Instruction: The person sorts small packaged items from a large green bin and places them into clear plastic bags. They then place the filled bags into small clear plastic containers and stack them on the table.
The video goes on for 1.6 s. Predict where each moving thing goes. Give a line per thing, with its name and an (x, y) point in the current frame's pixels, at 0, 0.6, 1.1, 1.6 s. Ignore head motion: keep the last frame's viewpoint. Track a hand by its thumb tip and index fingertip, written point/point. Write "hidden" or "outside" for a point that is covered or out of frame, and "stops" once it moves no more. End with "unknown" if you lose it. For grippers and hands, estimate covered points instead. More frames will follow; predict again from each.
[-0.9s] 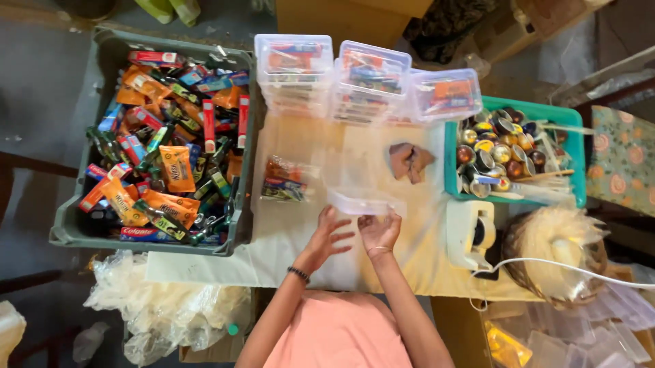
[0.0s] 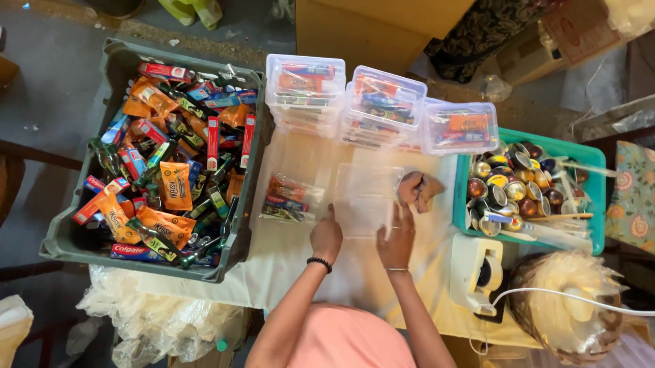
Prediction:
left hand: (335, 222)/(329, 208) (327, 226)/(328, 200) (325, 225)/(324, 201) (310, 241)/(311, 233)
right hand: (386, 228)/(394, 209) (354, 200)/(363, 183) (354, 196)/(364, 183) (299, 175)/(298, 170)

